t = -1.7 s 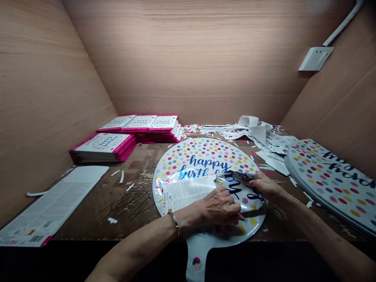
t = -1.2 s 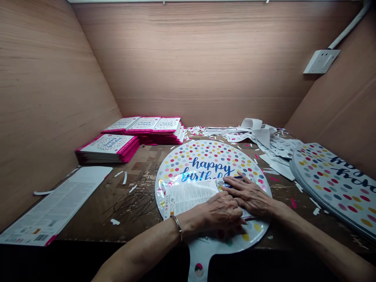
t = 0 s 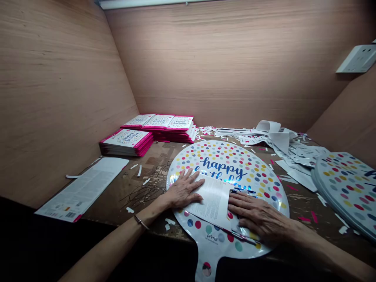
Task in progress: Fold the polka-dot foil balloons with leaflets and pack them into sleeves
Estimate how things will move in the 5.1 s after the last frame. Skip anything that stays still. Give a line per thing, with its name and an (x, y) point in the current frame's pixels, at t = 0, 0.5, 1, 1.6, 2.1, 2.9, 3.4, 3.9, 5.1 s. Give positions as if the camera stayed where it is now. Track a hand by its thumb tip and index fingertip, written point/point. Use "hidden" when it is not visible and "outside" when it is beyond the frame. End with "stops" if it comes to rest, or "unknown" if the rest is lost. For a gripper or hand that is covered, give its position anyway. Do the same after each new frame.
pink and white card sleeve: (207, 201) (208, 197) (206, 192) (213, 197) (214, 197) (212, 198) (212, 197) (213, 198) (216, 202)
left hand: (203, 199)/(204, 180) (200, 198)/(204, 178) (199, 194)/(201, 176) (243, 228)/(236, 193) unknown

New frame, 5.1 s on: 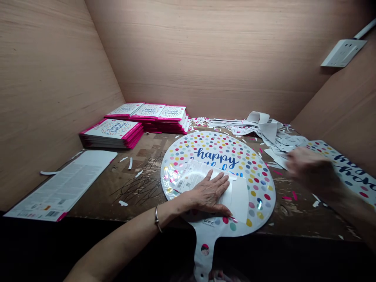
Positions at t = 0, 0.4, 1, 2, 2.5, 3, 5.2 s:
pink and white card sleeve: (211, 190) (232, 205) (230, 193) (242, 215) (253, 236) (231, 252) (176, 154)
left hand: (232, 218)/(231, 185) (248, 221)/(239, 224) (231, 225)/(223, 231) (236, 256)/(244, 247) (282, 169)/(272, 180) (254, 185)/(246, 190) (173, 168)/(181, 158)
right hand: (286, 164)/(287, 171) outside/(296, 256) (256, 224)/(252, 229) (267, 256)/(253, 242) (302, 189)/(276, 183) (262, 203)/(257, 203) unknown

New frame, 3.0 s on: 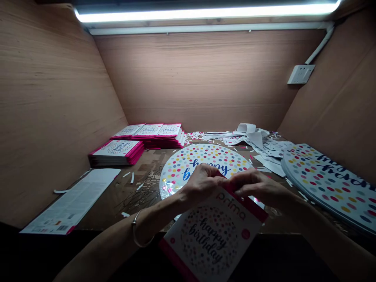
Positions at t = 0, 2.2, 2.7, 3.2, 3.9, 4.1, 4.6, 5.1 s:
pink and white card sleeve: (210, 235) (172, 165) (167, 129) (170, 130) stops
left hand: (229, 183)/(226, 188) (169, 176)/(176, 167) (164, 135)/(169, 132) (190, 160)/(191, 149) (202, 214)/(206, 191) (201, 214)/(206, 191) (183, 208)/(191, 182) (195, 201)/(197, 186)

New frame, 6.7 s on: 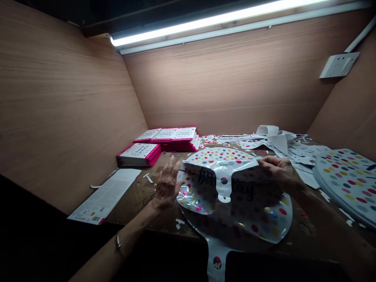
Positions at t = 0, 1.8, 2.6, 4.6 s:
polka-dot foil balloon: (229, 182) (225, 176) (227, 173) (248, 193)
right hand: (258, 161)/(258, 167) (228, 158)/(226, 153) (270, 193)/(261, 184) (277, 184)/(267, 182)

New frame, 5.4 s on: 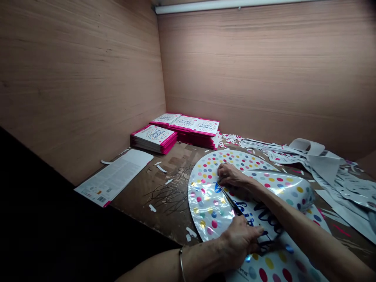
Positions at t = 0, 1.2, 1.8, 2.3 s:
polka-dot foil balloon: (261, 205) (263, 219) (252, 226) (246, 206)
left hand: (269, 231)/(257, 225) (251, 239)/(255, 211) outside/(281, 271) (222, 202)/(221, 200)
right hand: (219, 183)/(221, 180) (240, 220)/(227, 212) (249, 185)/(244, 176) (277, 192)/(277, 171)

